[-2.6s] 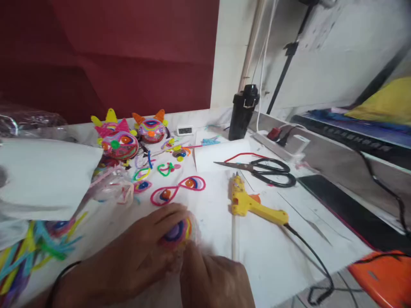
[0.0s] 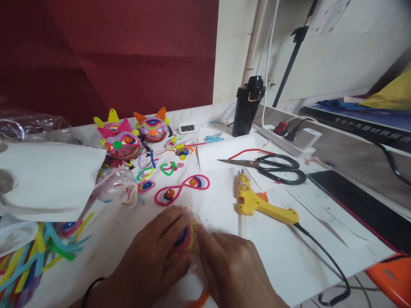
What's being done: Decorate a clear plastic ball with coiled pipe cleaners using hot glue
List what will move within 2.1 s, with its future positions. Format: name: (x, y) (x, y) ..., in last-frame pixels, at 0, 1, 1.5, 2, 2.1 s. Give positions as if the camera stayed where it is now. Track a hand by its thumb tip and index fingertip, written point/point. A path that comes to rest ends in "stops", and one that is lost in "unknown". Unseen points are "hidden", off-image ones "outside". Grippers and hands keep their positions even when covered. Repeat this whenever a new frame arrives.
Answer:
orange pipe cleaner: (202, 299) (197, 291) (204, 279) (217, 256) (218, 256)
right hand: (207, 246)/(190, 226) (210, 247)/(191, 227) (207, 241)/(193, 224) (263, 206)/(257, 197) (263, 206)/(254, 194)

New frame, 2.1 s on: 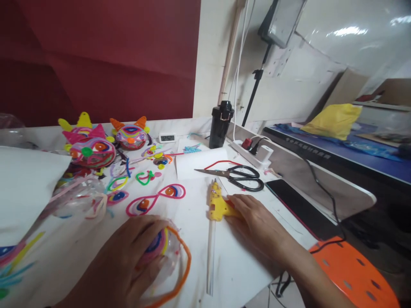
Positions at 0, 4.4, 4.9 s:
orange pipe cleaner: (188, 265) (189, 276) (191, 273)

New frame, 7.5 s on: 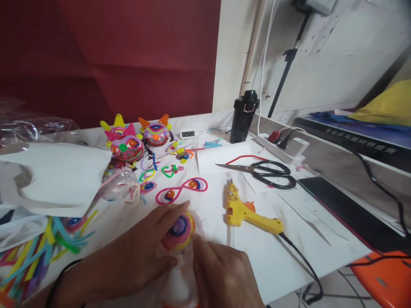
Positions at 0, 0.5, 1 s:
orange pipe cleaner: (193, 303) (210, 288) (207, 284)
right hand: (202, 254)/(189, 243) (203, 234)/(197, 246) (206, 238)/(193, 231)

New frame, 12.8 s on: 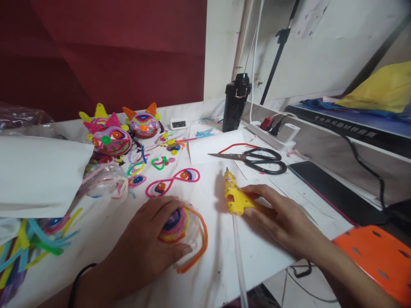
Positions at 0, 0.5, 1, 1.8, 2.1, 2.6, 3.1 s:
orange pipe cleaner: (205, 240) (201, 251) (185, 280) (182, 283) (187, 260) (191, 261) (191, 261)
left hand: (179, 240)/(184, 205) (177, 239)/(182, 205) (179, 240)/(184, 206) (173, 246)/(182, 209) (189, 242)/(179, 201) (177, 237)/(185, 207) (180, 235)/(187, 206)
right hand: (248, 207)/(242, 195) (209, 223)/(198, 210) (199, 244)/(187, 225) (194, 243)/(183, 249) (196, 227)/(186, 239) (193, 229)/(179, 227) (198, 234)/(192, 254)

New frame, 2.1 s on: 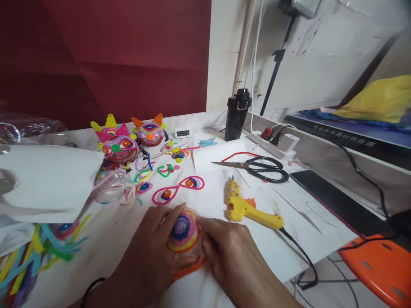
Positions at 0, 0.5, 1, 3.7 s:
orange pipe cleaner: (196, 266) (200, 267) (200, 267) (199, 247)
left hand: (196, 249)/(187, 208) (185, 244)/(193, 213) (188, 241)/(195, 212) (181, 245)/(195, 220)
right hand: (204, 233)/(194, 245) (202, 235)/(188, 233) (206, 240)/(200, 260) (219, 259)/(200, 256)

